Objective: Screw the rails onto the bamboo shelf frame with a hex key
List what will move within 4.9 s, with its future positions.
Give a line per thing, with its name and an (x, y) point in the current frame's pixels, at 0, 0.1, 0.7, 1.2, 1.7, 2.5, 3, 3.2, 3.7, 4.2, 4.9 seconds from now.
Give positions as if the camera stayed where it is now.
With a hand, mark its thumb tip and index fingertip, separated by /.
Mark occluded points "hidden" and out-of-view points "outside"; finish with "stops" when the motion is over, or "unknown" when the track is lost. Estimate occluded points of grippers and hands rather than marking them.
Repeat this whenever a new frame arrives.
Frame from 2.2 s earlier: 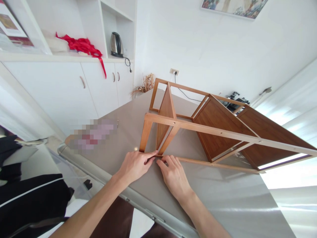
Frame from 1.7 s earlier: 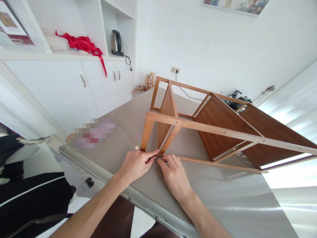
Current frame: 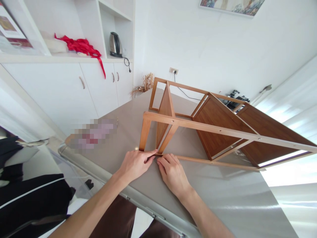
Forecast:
small metal hex key: (157, 158) (157, 158) (158, 157) (159, 157) (158, 158) (157, 157) (157, 157) (156, 157) (159, 158) (165, 157) (184, 172)
left hand: (152, 156)/(156, 151) (152, 156)/(156, 151) (152, 156)/(156, 151) (152, 156)/(156, 151) (152, 156)/(156, 151) (152, 156)/(157, 151) (152, 156)/(156, 151) (152, 156)/(157, 151) (152, 156)/(157, 151) (152, 156)/(156, 151) (146, 155)/(141, 150)
right hand: (160, 162)/(158, 164) (161, 162)/(159, 165) (161, 162)/(158, 163) (162, 162)/(157, 163) (162, 162)/(156, 163) (162, 163)/(156, 162) (161, 163)/(156, 161) (160, 162)/(157, 162) (161, 162)/(158, 164) (172, 160)/(164, 158) (186, 172)/(182, 169)

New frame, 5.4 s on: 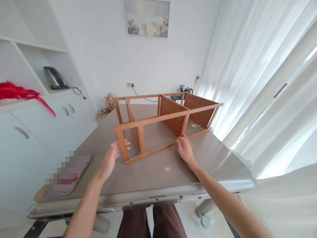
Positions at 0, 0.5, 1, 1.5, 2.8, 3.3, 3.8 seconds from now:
small metal hex key: (163, 154) (161, 152) (160, 149) (151, 155) stops
left hand: (113, 143)/(126, 142) (115, 129)/(136, 135) (131, 100)/(130, 109) (149, 150)/(142, 158) unknown
right hand: (178, 140)/(176, 142) (183, 133)/(182, 135) (159, 151)/(160, 155) (153, 158)/(153, 160) (152, 158)/(150, 156) (153, 158)/(149, 154) (152, 158)/(151, 157)

